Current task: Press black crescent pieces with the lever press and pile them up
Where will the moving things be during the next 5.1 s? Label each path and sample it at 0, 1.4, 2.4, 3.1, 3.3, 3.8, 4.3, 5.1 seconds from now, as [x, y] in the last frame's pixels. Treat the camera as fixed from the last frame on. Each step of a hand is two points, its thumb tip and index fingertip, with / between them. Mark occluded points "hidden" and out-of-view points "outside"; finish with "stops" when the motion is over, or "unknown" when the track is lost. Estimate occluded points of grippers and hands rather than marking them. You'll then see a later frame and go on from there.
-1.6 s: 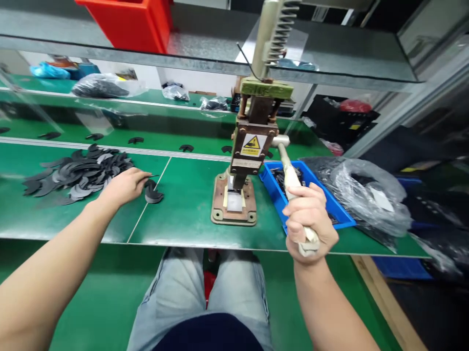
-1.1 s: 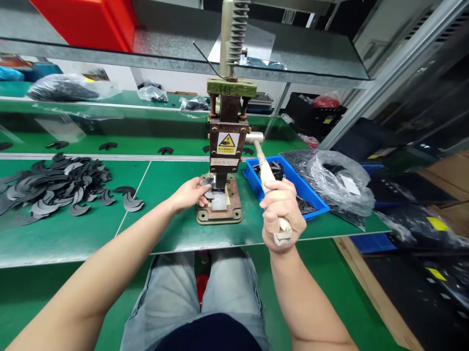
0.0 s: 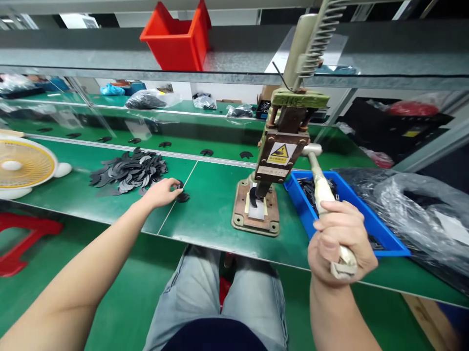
cream-wrapped press lever: [323, 193] [326, 196] [325, 195] [328, 193] [396, 154] [400, 129] stops
black crescent piece: [253, 197] [253, 197] [253, 197] [253, 197] [253, 197] [250, 227] [251, 239] [243, 235]
black crescent piece: [178, 188] [246, 191] [248, 195] [247, 198] [246, 197] [231, 230] [232, 244] [231, 251]
thin black clip strip: hidden hidden hidden hidden hidden [249, 228] [252, 240] [245, 239]
left hand: [183, 189]/[180, 186] [247, 191]/[242, 194] [254, 196]/[244, 197] [254, 198]/[246, 198] [256, 197]/[245, 198] [243, 227]/[230, 229] [248, 241]/[232, 239] [240, 235]/[232, 234]
right hand: [325, 232]/[321, 242] [324, 238]/[320, 244] [326, 238]/[320, 243] [336, 233]/[326, 241] [406, 159]/[415, 123] [242, 236]/[246, 227] [243, 242]/[246, 240] [247, 248]/[244, 245]

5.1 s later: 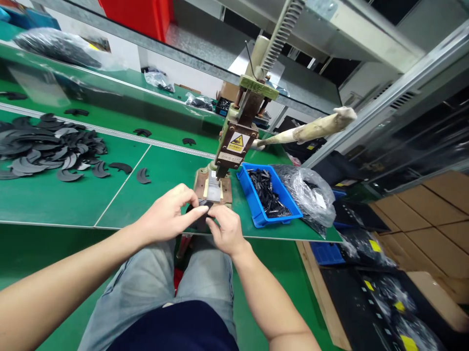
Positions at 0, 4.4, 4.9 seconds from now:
left hand: [203, 208]/[195, 209] [167, 193]/[157, 205] [165, 193]/[158, 204]

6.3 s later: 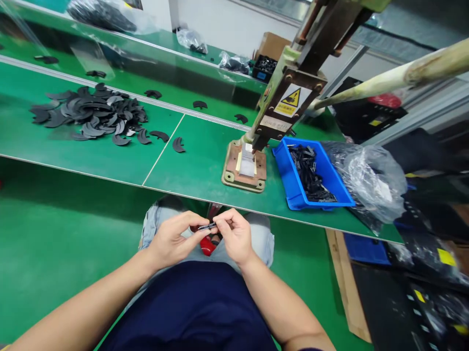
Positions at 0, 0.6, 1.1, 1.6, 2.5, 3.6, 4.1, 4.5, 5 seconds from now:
cream-wrapped press lever: [396, 78] [396, 78] [396, 78] [368, 114] [320, 149] [318, 153] [324, 151] stops
black crescent piece: [178, 145] [178, 145] [178, 145] [178, 145] [186, 143] [250, 157] stops
black crescent piece: [160, 135] [160, 135] [160, 135] [160, 135] [160, 135] [160, 135] [160, 135] [186, 133] [184, 144]
thin black clip strip: [207, 226] [213, 225] [221, 171] [250, 157] hidden hidden hidden hidden hidden
left hand: [205, 231]/[208, 224] [208, 230]/[211, 224] [220, 173]/[222, 171] [244, 159]/[249, 161] [191, 147]/[185, 138] [256, 155]/[246, 155] [256, 155]/[252, 155] [194, 135]/[193, 135] [191, 148]/[187, 145]
right hand: [217, 220]/[215, 221] [224, 217]/[222, 219] [322, 164]/[321, 159] [448, 74]/[409, 102] [319, 176]/[321, 181] [317, 180]/[321, 182] [322, 178]/[325, 182] stops

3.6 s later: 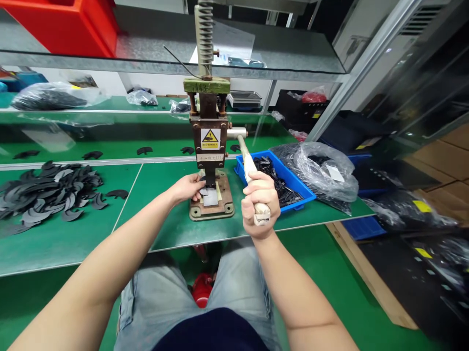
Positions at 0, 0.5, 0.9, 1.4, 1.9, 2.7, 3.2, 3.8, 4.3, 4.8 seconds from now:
cream-wrapped press lever: [251, 170] [252, 167] [251, 166] [250, 166] [249, 167] [247, 168] [260, 141] [271, 102] stops
black crescent piece: [203, 187] [205, 183] [206, 186] [206, 186] [206, 186] [206, 186] [206, 186] [208, 219] [209, 227] [204, 222]
black crescent piece: [117, 194] [117, 194] [143, 181] [146, 191] [183, 190] [201, 184] [201, 186] [189, 219] [190, 230] [194, 231]
thin black clip strip: hidden hidden hidden hidden hidden hidden hidden [195, 215] [194, 228] [197, 230]
left hand: [211, 182]/[203, 185] [213, 182]/[210, 182] [147, 184]/[149, 182] [151, 195]/[147, 193] [185, 188]/[178, 194] [207, 182]/[197, 187] [207, 183]/[199, 188] [187, 223]/[177, 230] [185, 232]/[179, 240] [189, 234]/[177, 245]
right hand: [244, 199]/[249, 200] [246, 197]/[251, 199] [245, 195]/[251, 197] [245, 196]/[250, 199] [245, 196]/[249, 198] [244, 195]/[250, 197] [256, 150]/[269, 123] [192, 230]/[196, 219] [194, 234]/[196, 233] [197, 237]/[198, 235]

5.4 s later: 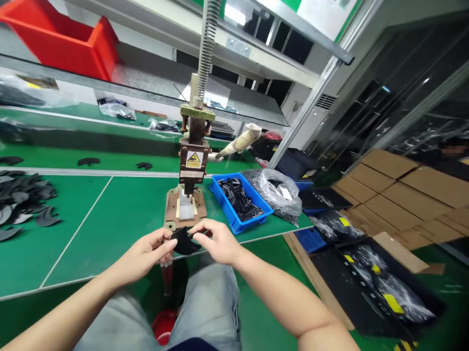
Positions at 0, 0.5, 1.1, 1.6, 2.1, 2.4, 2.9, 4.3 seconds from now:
black crescent piece: [186, 243] [230, 172] hidden hidden hidden hidden hidden hidden
black crescent piece: [181, 240] [227, 168] hidden hidden hidden hidden hidden hidden
thin black clip strip: [187, 234] [231, 168] hidden hidden hidden hidden hidden hidden
thin black clip strip: hidden hidden hidden hidden [244, 197] [212, 232] [187, 255] [182, 199]
left hand: [176, 240]/[171, 248] [176, 245]/[166, 253] [174, 246]/[165, 253] [175, 247]/[165, 253] [173, 245]/[165, 251] [174, 245]/[173, 241] [178, 264]/[186, 255] [175, 201]/[179, 200]
right hand: [195, 234]/[191, 233] [230, 171]/[231, 170] [236, 176]/[238, 173] [234, 210]/[236, 206] [240, 198]/[241, 198] [216, 231]/[215, 227] [194, 257]/[190, 253] [259, 149]/[244, 135]

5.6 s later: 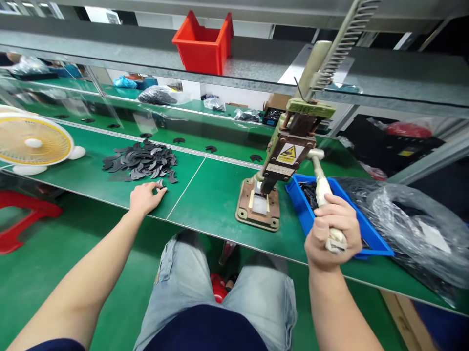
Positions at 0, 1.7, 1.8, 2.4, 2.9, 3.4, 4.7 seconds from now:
cream-wrapped press lever: [324, 193] [331, 193] [327, 190] [328, 192] [327, 193] [326, 193] [360, 177]
black crescent piece: [159, 185] [261, 197] stops
black crescent piece: [172, 178] [172, 178] [172, 178] [185, 178] [235, 189] [253, 191] [253, 193]
left hand: [167, 188]/[161, 189] [265, 197]/[262, 197] [253, 193]/[253, 193] [187, 183]/[183, 180] [238, 189]/[230, 193] [259, 195]/[251, 195] [258, 195]/[252, 196]
right hand: [322, 217]/[320, 224] [320, 220]/[320, 225] [319, 218]/[320, 224] [320, 219]/[321, 224] [320, 220]/[320, 225] [320, 220]/[322, 226] [358, 192]/[379, 170]

